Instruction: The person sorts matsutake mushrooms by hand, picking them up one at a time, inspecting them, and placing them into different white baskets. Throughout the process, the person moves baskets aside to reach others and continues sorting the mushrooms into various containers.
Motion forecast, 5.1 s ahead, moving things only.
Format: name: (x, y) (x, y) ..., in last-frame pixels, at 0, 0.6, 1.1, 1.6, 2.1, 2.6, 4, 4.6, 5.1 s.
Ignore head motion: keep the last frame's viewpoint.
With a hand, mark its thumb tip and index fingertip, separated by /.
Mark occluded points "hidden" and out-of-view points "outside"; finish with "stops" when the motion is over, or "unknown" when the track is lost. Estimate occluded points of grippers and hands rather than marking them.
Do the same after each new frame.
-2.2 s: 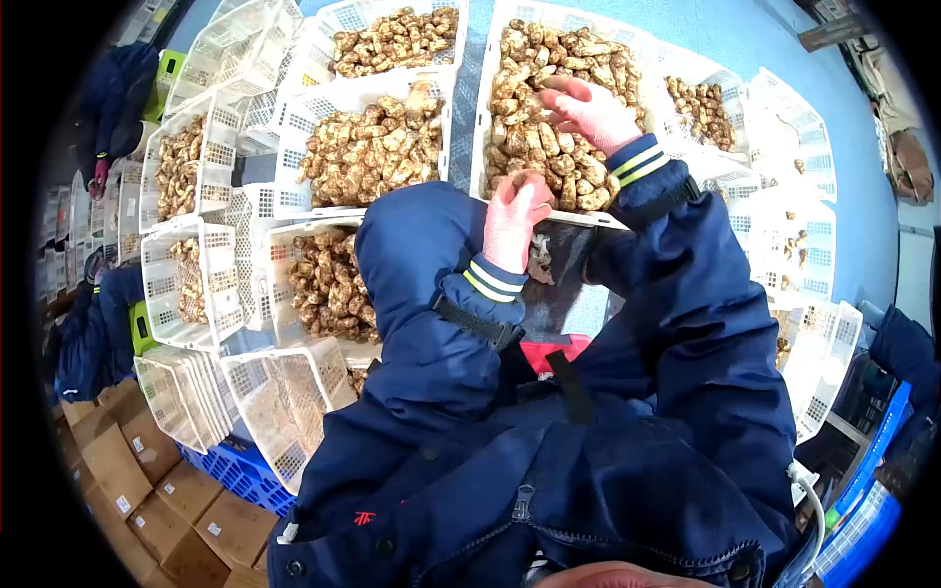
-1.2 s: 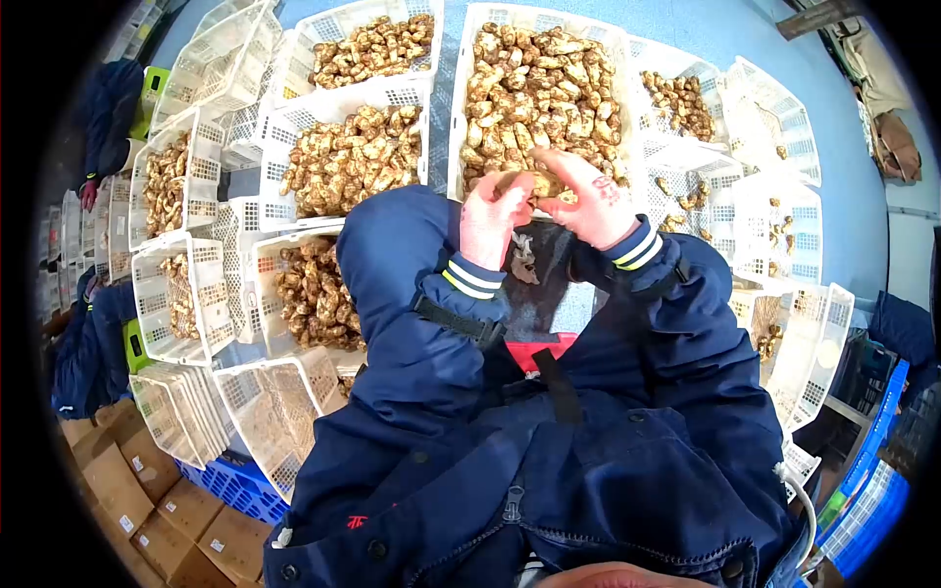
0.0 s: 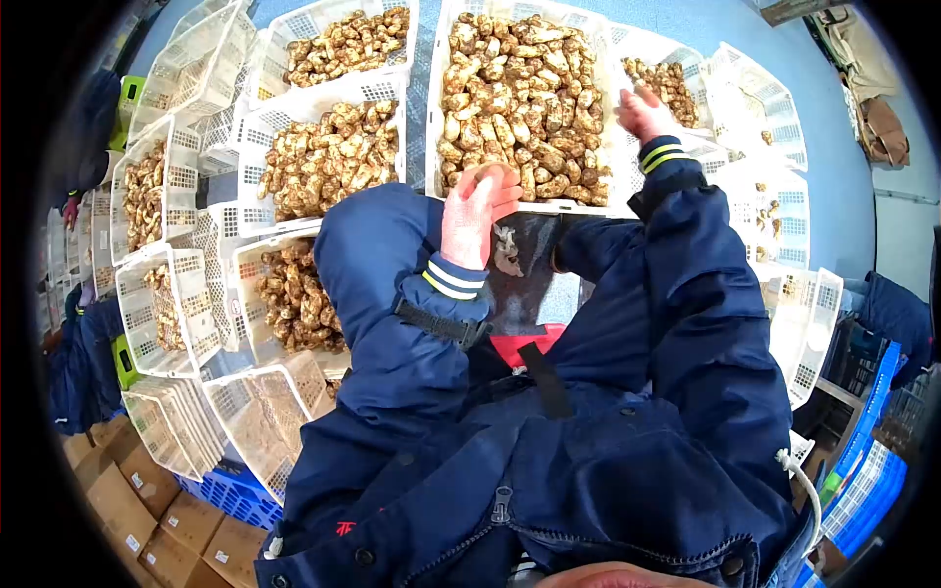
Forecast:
pale matsutake mushroom: hidden (548, 122) (481, 167) (519, 171) hidden hidden hidden hidden hidden
cream-stemmed matsutake mushroom: hidden hidden hidden hidden hidden (540, 153) (522, 144) (546, 147) (546, 131)
left hand: (493, 168)/(502, 163) (509, 175)/(518, 169) (503, 174)/(505, 165) (514, 175)/(521, 167) (481, 172)/(487, 163) (482, 165)/(487, 158) (510, 186)/(505, 158) (503, 179)/(509, 166) (508, 177)/(514, 171)
right hand: (620, 90)/(624, 86) (573, 119)/(560, 93) (556, 150)/(542, 130) (515, 179)/(514, 148) (507, 50)/(508, 38) (540, 157)/(538, 142) (542, 149)/(524, 111) (577, 135)/(558, 131) (568, 139)/(546, 107)

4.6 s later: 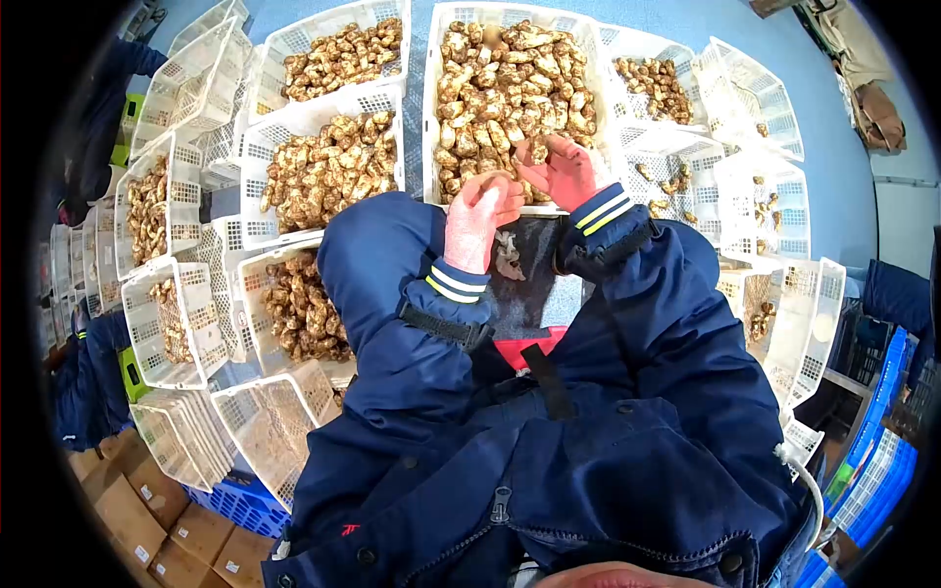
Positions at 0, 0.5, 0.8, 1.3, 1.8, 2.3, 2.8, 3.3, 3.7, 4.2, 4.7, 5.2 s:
cream-stemmed matsutake mushroom: (538, 150) (537, 134) (530, 141) (517, 182) (521, 185) hidden hidden hidden hidden hidden hidden hidden
small brown matsutake mushroom: hidden hidden hidden hidden hidden hidden hidden (521, 119) (509, 119) (499, 117) hidden hidden
left hand: (497, 182)/(503, 170) (502, 180)/(508, 174) (495, 178)/(500, 170) (479, 171)/(493, 162) (493, 178)/(495, 165) (494, 182)/(503, 172) (497, 177)/(506, 171) (504, 184)/(512, 178) (507, 182)/(516, 176) (504, 185)/(513, 180) (505, 181)/(515, 178) (498, 175)/(509, 169)
right hand: (568, 136)/(549, 133) (558, 140)/(536, 110) (545, 148)/(530, 121) (553, 197)/(550, 154) (537, 199)/(536, 186) (629, 94)/(616, 92) (516, 124)/(520, 117) (516, 125)/(528, 110) (508, 123)/(513, 111) (519, 116)/(507, 81) (622, 61)/(604, 65) (509, 117)/(509, 115)

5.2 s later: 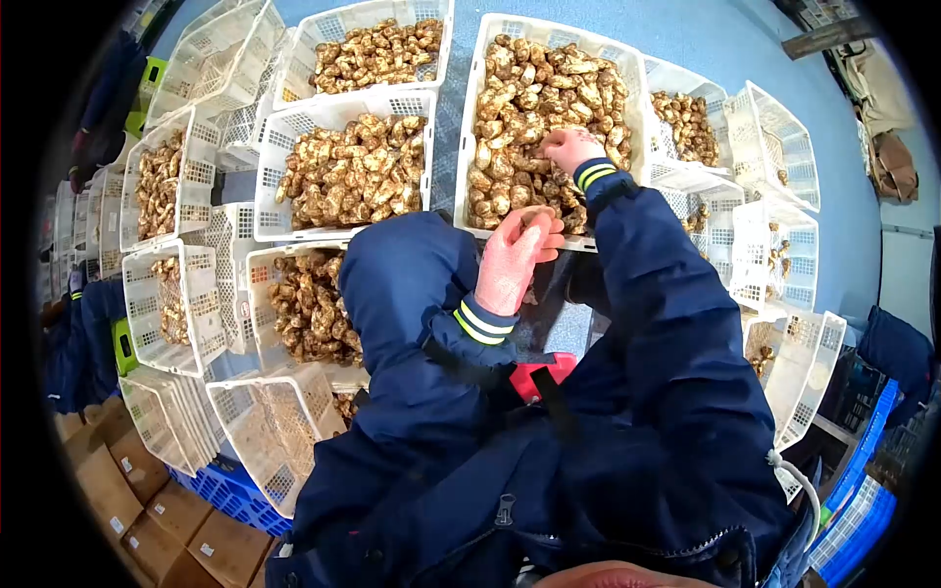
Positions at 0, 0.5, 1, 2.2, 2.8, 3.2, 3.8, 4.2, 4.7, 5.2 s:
long pale matsutake mushroom: hidden hidden hidden (579, 201) (579, 203) (562, 224) (553, 216) (560, 212) (557, 205) (585, 212)
left hand: (542, 216)/(552, 209) (547, 230)/(554, 221) (545, 226)/(551, 218) (542, 223)/(544, 210) (534, 217)/(540, 211) (532, 217)/(540, 210) (539, 212)/(545, 209) (541, 214)/(546, 209) (517, 204)/(542, 201) (547, 218)/(572, 232)
right hand: (548, 146)/(548, 142) (540, 162)/(531, 145) (540, 157)/(539, 142) (604, 187)/(578, 159) (590, 186)/(572, 168) (583, 197)/(570, 173) (575, 196)/(562, 182) (575, 197)/(561, 184) (570, 209)/(563, 176) (634, 202)/(589, 153)

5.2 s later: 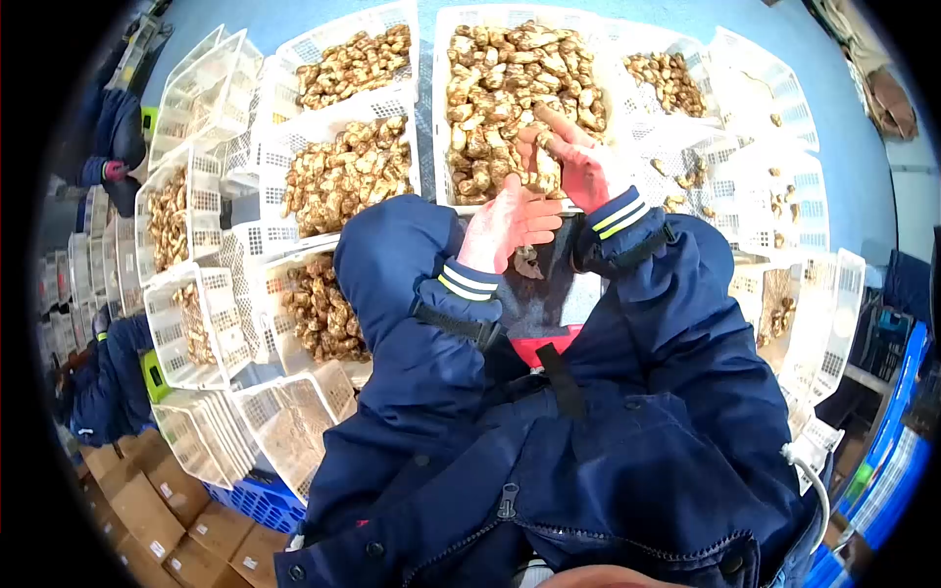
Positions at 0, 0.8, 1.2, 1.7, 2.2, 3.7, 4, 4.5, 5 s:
large thick-stemmed matsutake mushroom: hidden hidden hidden hidden (514, 131) (552, 189) (548, 210) hidden hidden
left hand: (511, 177)/(543, 189) (503, 184)/(515, 180) (463, 171)/(471, 162) (469, 174)/(476, 163) (487, 183)/(482, 161) (533, 194)/(560, 189) (540, 198)/(557, 201) (432, 163)/(464, 145) (486, 174)/(501, 168)
right hand: (578, 139)/(539, 110) (549, 136)/(544, 137) (473, 137)/(477, 125) (468, 148)/(471, 128) (521, 127)/(507, 116) (573, 151)/(549, 140) (548, 170)/(538, 155) (556, 152)/(551, 150) (490, 161)/(488, 155)

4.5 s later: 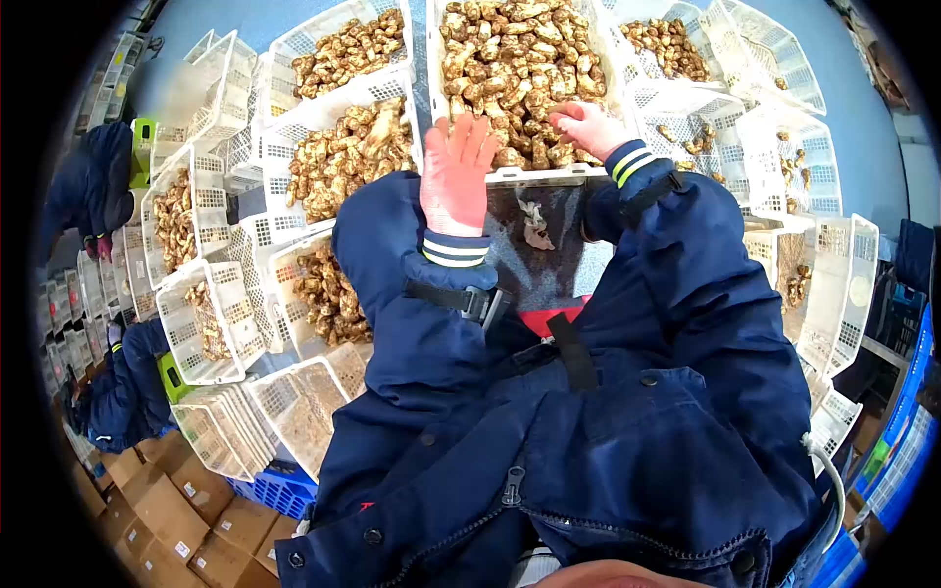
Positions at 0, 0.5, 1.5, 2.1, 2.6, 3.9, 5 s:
broad-capped matsutake mushroom: hidden hidden (511, 139) (395, 107) hidden hidden hidden
left hand: (427, 133)/(459, 113) (484, 140)/(499, 134) (515, 154)/(519, 158) (410, 138)/(425, 123) (456, 142)/(467, 130) (500, 144)/(513, 140) (490, 138)/(522, 161)
right hand: (555, 117)/(550, 116) (490, 132)/(488, 126) (552, 92)/(546, 89) (519, 157)/(523, 130) (501, 152)/(503, 140) (525, 106)/(507, 91) (513, 125)/(490, 90)

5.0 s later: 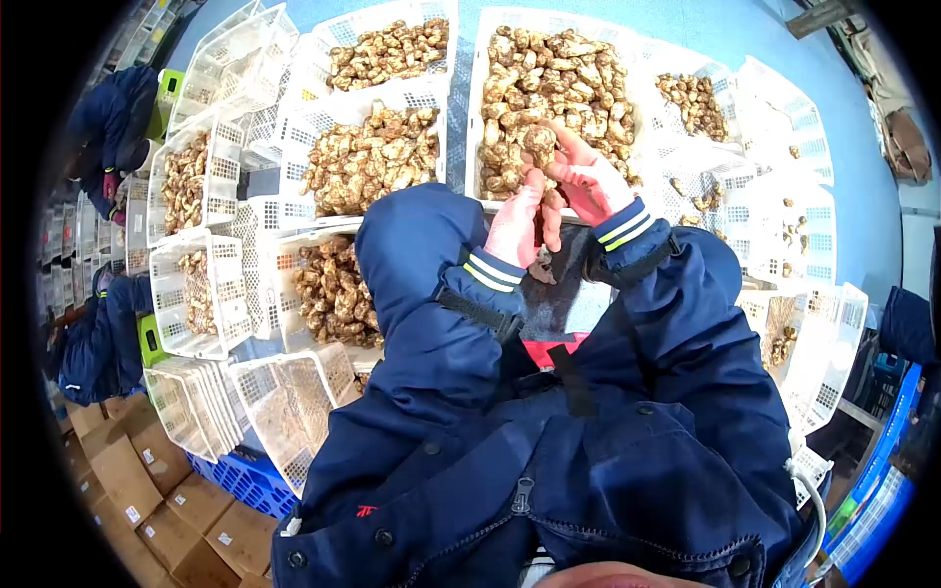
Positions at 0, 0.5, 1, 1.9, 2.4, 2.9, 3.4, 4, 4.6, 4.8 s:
round-capped matsutake mushroom: (540, 153) (577, 139) (566, 151) hidden hidden hidden hidden hidden hidden hidden
brown-capped matsutake mushroom: hidden hidden hidden (508, 121) (556, 148) (563, 158) (766, 232) hidden hidden hidden
left hand: (530, 169)/(554, 197) (515, 173)/(537, 178) (524, 175)/(538, 180) (494, 165)/(510, 162) (527, 168)/(555, 178) (551, 189)/(570, 190) (533, 177)/(550, 176) (524, 179)/(539, 177) stops
right hand: (559, 163)/(540, 124) (602, 125)/(587, 116) (586, 148)/(576, 140) (503, 121)/(515, 110) (587, 140)/(561, 115) (585, 178)/(567, 129) (766, 240)/(759, 209) (645, 140)/(630, 121) (575, 135)/(569, 135) (616, 129)/(588, 125)

